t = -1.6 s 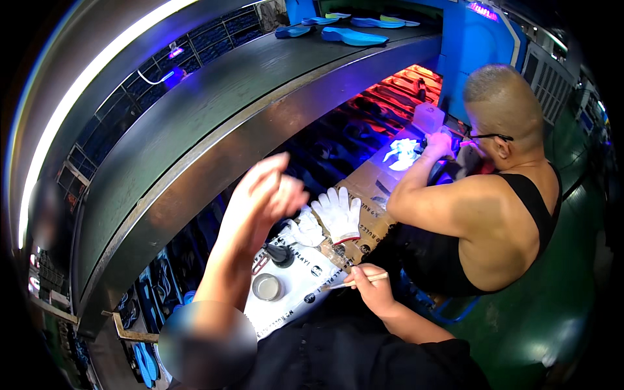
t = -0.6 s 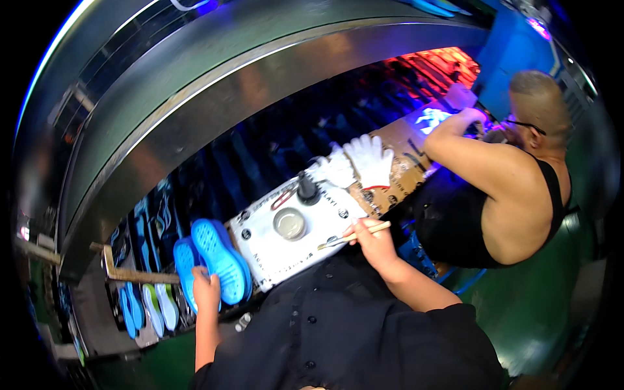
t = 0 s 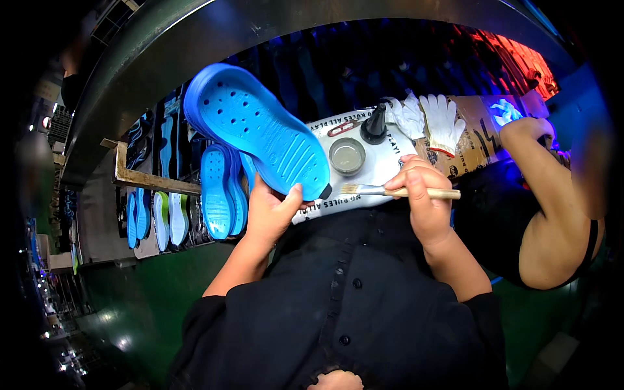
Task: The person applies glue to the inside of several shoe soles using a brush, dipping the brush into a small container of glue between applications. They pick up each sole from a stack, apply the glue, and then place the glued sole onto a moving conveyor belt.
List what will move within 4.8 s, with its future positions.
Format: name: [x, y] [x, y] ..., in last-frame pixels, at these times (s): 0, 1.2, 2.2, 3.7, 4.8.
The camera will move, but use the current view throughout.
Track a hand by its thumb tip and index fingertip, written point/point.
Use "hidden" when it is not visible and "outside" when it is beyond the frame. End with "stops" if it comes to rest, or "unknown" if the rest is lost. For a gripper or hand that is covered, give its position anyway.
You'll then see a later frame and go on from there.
wooden-handled glue brush: [400, 192] [376, 203] [378, 215] [430, 182] [380, 154]
blue shoe sole: [258, 132] [280, 121] [273, 126] hidden hidden
blue shoe sole: [215, 191] [215, 191] [215, 191] [215, 191] [216, 173]
left hand: [299, 185]/[282, 160] [312, 188]/[295, 158] [314, 188]/[307, 169] [205, 202]/[196, 191] [232, 212]/[230, 196]
right hand: [411, 167]/[397, 184] [366, 197]/[371, 201] [367, 205]/[374, 210] [436, 166]/[423, 176] [372, 143]/[371, 152]

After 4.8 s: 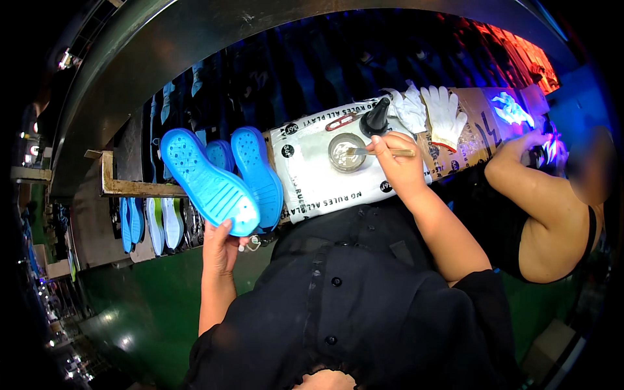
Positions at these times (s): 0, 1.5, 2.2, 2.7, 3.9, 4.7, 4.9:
wooden-handled glue brush: [382, 152] [387, 195] [382, 208] [411, 219] [465, 193] [426, 189] [424, 188]
blue shoe sole: [210, 182] [278, 127] [281, 130] [345, 152] hidden hidden hidden
blue shoe sole: [258, 177] [258, 177] [258, 177] [258, 177] hidden [264, 175] [276, 175]
left hand: [229, 217]/[225, 199] [306, 193]/[291, 175] [311, 193]/[298, 178] [310, 194]/[307, 178] [504, 59]/[487, 44] [245, 194]/[236, 184] [260, 194]/[261, 193]
right hand: [375, 141]/[372, 149] [378, 181]/[381, 192] [371, 198]/[377, 203] [375, 195]/[383, 202] [473, 180]/[459, 187] [431, 171]/[417, 183] [431, 170]/[417, 184]

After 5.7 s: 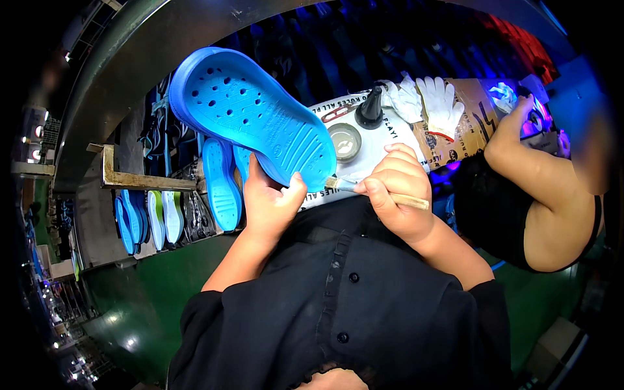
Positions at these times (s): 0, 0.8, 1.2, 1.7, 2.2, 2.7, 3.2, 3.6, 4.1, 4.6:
wooden-handled glue brush: [377, 193] [390, 194] [379, 201] [388, 191] [395, 175] [407, 174] [395, 195] [409, 199] [426, 180] [434, 166]
blue shoe sole: [255, 119] [256, 121] [248, 119] [242, 127] [245, 120] [266, 121] [272, 125] [266, 126] [282, 139] [294, 141]
left hand: [298, 174]/[276, 141] [294, 170]/[272, 138] [301, 174]/[275, 142] [303, 180]/[286, 159] [302, 175]/[274, 144] [301, 165]/[276, 134] [301, 165]/[284, 139] [297, 166]/[277, 137] [288, 160]/[291, 144] [295, 156]/[299, 148]
right hand: [368, 181]/[371, 192] [377, 185]/[386, 190] [363, 198]/[372, 197] [377, 177]/[379, 189] [391, 152]/[384, 172] [416, 151]/[401, 167] [387, 183]/[388, 192] [404, 184]/[403, 193] [445, 161]/[421, 175] [467, 150]/[435, 160]

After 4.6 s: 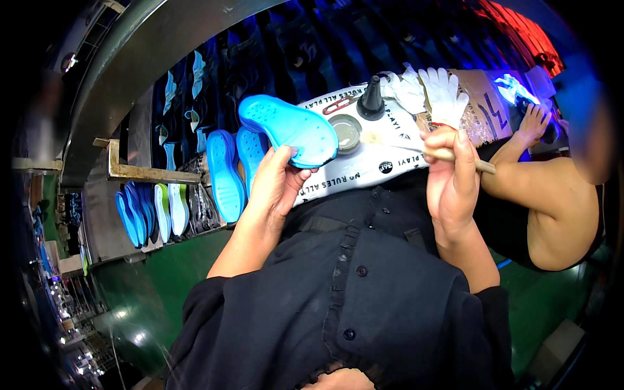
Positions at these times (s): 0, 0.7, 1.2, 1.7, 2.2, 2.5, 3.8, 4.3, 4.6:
wooden-handled glue brush: [431, 152] [332, 143] [430, 117] [445, 154] [462, 154] [451, 152] [408, 152] [412, 152] [377, 183]
blue shoe sole: [290, 131] [285, 116] [289, 131] [396, 117] hidden hidden hidden hidden hidden
blue shoe sole: [225, 175] [225, 175] [225, 175] [225, 175] [225, 175] [225, 175] [240, 165] [225, 146] [240, 118]
left hand: [293, 146]/[298, 139] [304, 134]/[312, 127] [297, 144]/[307, 137] [331, 186]/[345, 141] unknown
right hand: [464, 135]/[432, 146] [348, 127]/[315, 137] [476, 121]/[433, 109] [463, 143]/[437, 147] [478, 146]/[459, 151] [468, 142]/[446, 147] [426, 133]/[406, 145] [432, 129]/[408, 145] [376, 168]/[369, 180]

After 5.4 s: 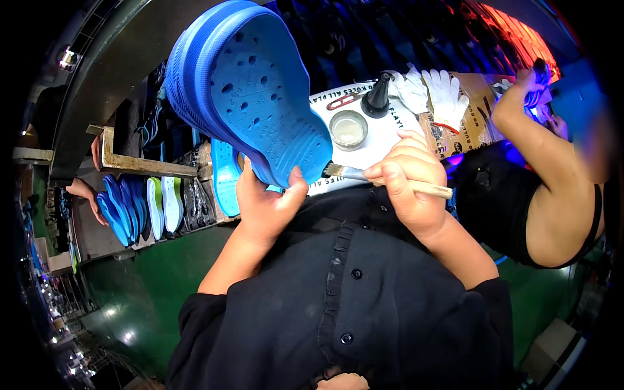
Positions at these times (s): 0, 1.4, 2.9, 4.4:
wooden-handled glue brush: [388, 181] [386, 187] [457, 169] [428, 149]
blue shoe sole: [255, 97] [262, 102] [309, 109] hidden
left hand: [295, 171]/[274, 144] [305, 169]/[288, 150] [312, 173]/[307, 122] [262, 196]/[269, 196]
right hand: [380, 166]/[379, 178] [374, 178]/[379, 184] [460, 152]/[450, 163] [430, 131]/[417, 142]

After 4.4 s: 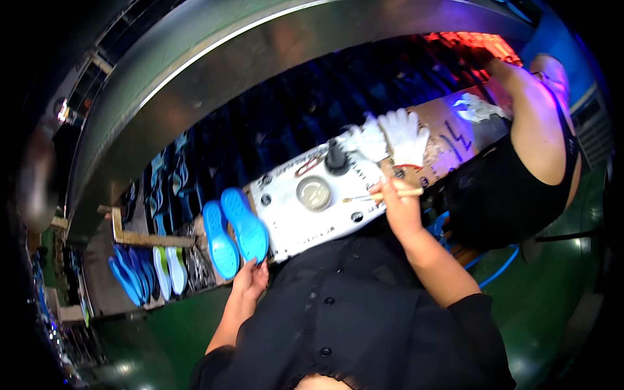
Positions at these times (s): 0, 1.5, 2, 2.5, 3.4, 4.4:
wooden-handled glue brush: [383, 196] [337, 188] [346, 183] [313, 231] [316, 234] [336, 248]
blue shoe sole: [246, 226] [223, 222] [218, 186] [217, 176] [235, 177] [296, 180]
left hand: [254, 258]/[260, 257] [248, 249]/[238, 233] [253, 221]/[237, 205] [262, 224]/[241, 205] [270, 229]/[249, 211] [282, 234]/[260, 214]
right hand: [381, 180]/[372, 192] [326, 178]/[329, 185] [341, 166]/[335, 180] [299, 223]/[306, 229] [301, 228]/[312, 231] [302, 232]/[312, 235]

